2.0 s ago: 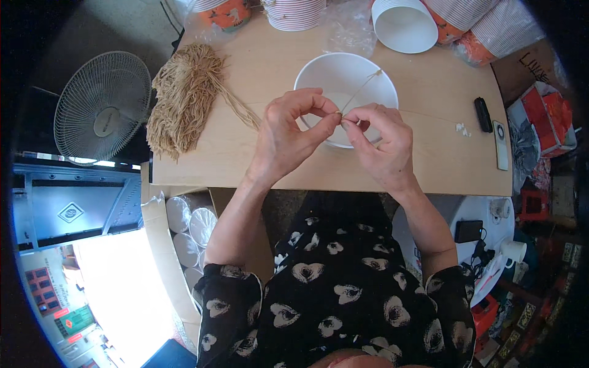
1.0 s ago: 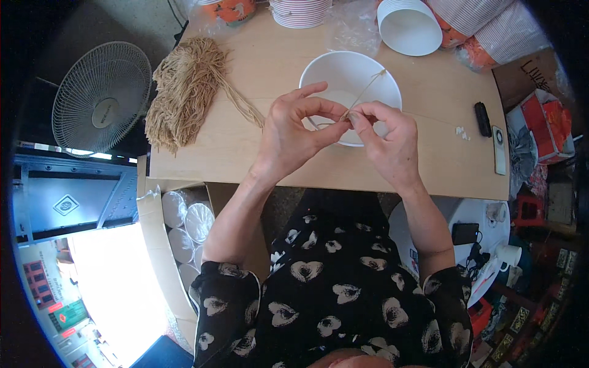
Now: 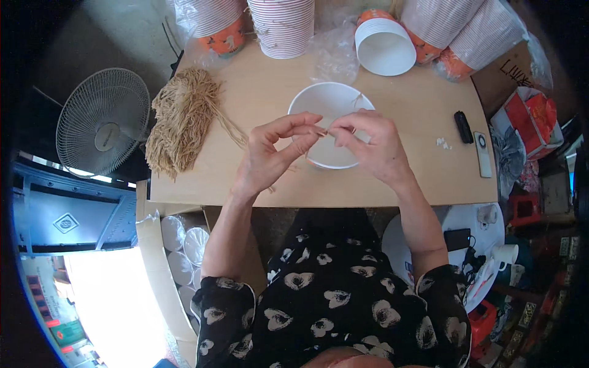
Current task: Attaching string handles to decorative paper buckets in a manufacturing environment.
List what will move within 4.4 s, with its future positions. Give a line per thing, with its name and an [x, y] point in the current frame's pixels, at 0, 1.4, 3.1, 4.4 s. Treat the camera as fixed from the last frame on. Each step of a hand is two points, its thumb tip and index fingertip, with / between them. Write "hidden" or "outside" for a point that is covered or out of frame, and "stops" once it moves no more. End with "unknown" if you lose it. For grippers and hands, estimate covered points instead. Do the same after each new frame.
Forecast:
orange paper bucket with white inside: [332, 121] [336, 121] [341, 131] [344, 127]
right hand: [338, 141]/[332, 130] [356, 121]/[345, 111] [326, 126]/[324, 127] [323, 143]/[328, 137]

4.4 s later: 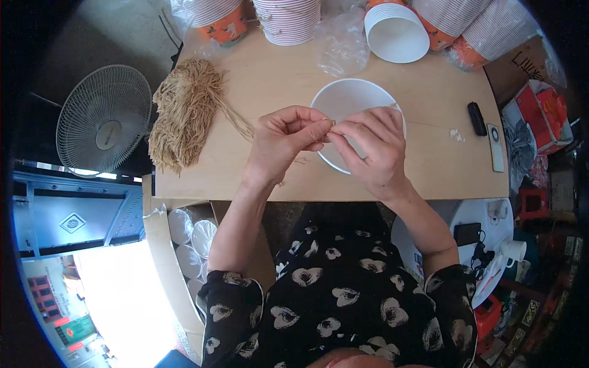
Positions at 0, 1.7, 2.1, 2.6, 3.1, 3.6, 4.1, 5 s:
orange paper bucket with white inside: [357, 120] [356, 132] [357, 133] [358, 133] [358, 134] [361, 135] [359, 133] [365, 176]
tan twine string: [332, 125] [337, 135] [334, 137] [342, 140] [341, 138] [346, 130] [371, 144] [384, 147]
left hand: [322, 125]/[325, 120] [326, 135]/[330, 129] [325, 136]/[327, 127] [328, 138]/[325, 136] [330, 140]/[329, 134] [336, 141]/[340, 127] [323, 152]/[324, 146] [363, 154]/[375, 135]
right hand: [335, 137]/[340, 131] [340, 121]/[334, 113] [336, 134]/[332, 124] [344, 126]/[340, 126] [341, 131]/[339, 129] [348, 117]/[346, 119] [373, 146]/[375, 144] [382, 159]/[388, 133]

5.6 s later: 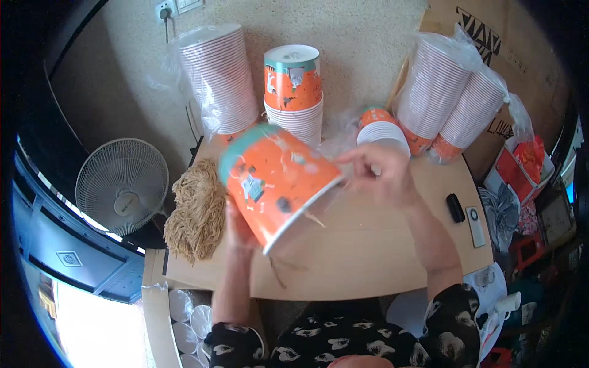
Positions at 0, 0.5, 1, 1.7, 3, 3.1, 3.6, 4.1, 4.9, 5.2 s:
orange paper bucket with white inside: [278, 184] [300, 50] [294, 71] [286, 56] [288, 55] [285, 68] [282, 80] stops
orange paper bucket with white inside: [384, 150] [384, 150] [384, 150] [384, 150] [384, 150] [384, 150] [384, 150] [382, 155] [371, 190] [353, 229]
left hand: [223, 196]/[247, 167] [313, 58]/[278, 22] [287, 84]/[271, 70] [278, 50]/[268, 36] [249, 46]/[248, 41] [250, 46]/[250, 42] [274, 73]/[258, 60] [362, 158]/[354, 152] [337, 194]/[335, 180] [311, 225]/[317, 223]
right hand: [346, 174]/[341, 159] [335, 44]/[330, 45] [300, 93]/[311, 75] [294, 57]/[317, 30] [294, 55]/[310, 30] [287, 70]/[305, 40] [317, 121]/[334, 93] [397, 161]/[405, 162] [390, 225]/[406, 176] [358, 265]/[376, 213]

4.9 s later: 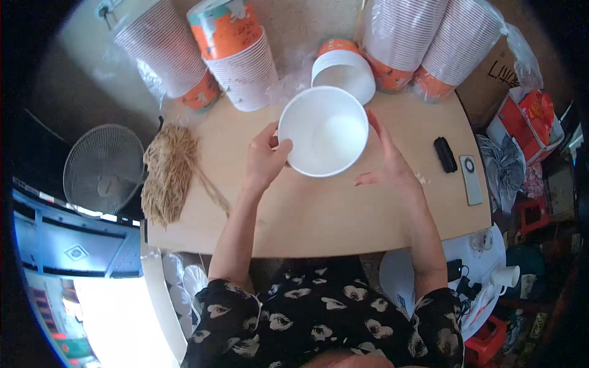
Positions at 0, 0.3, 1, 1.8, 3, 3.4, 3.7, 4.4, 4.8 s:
orange paper bucket with white inside: [324, 132] [304, 182] [290, 182] stops
tan twine string: hidden hidden hidden hidden [215, 189] [216, 187] [214, 196] [275, 237] [337, 264]
left hand: [287, 140]/[286, 124] [255, 177]/[267, 174] [251, 221]/[249, 216] [246, 224]/[247, 220] [208, 201]/[215, 203] [223, 196]/[222, 199] [223, 216]/[224, 214] [306, 279]/[305, 276] [325, 291]/[325, 287]
right hand: [354, 174]/[371, 114] [321, 219]/[340, 158] [326, 233]/[330, 216] [324, 236]/[322, 231] [320, 238]/[320, 233] [318, 242]/[318, 237] [319, 242]/[319, 238] [292, 244]/[288, 250] [332, 236]/[322, 233]

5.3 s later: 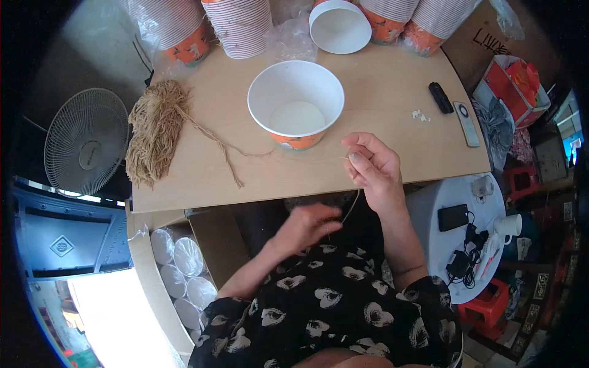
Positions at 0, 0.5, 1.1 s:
tan twine string: [356, 195] [329, 177] [325, 156]
left hand: [337, 227]/[337, 213] [313, 180]/[312, 177] [298, 144]/[310, 128]
right hand: [353, 153]/[345, 143] [339, 182]/[333, 170] [328, 161]/[332, 156]

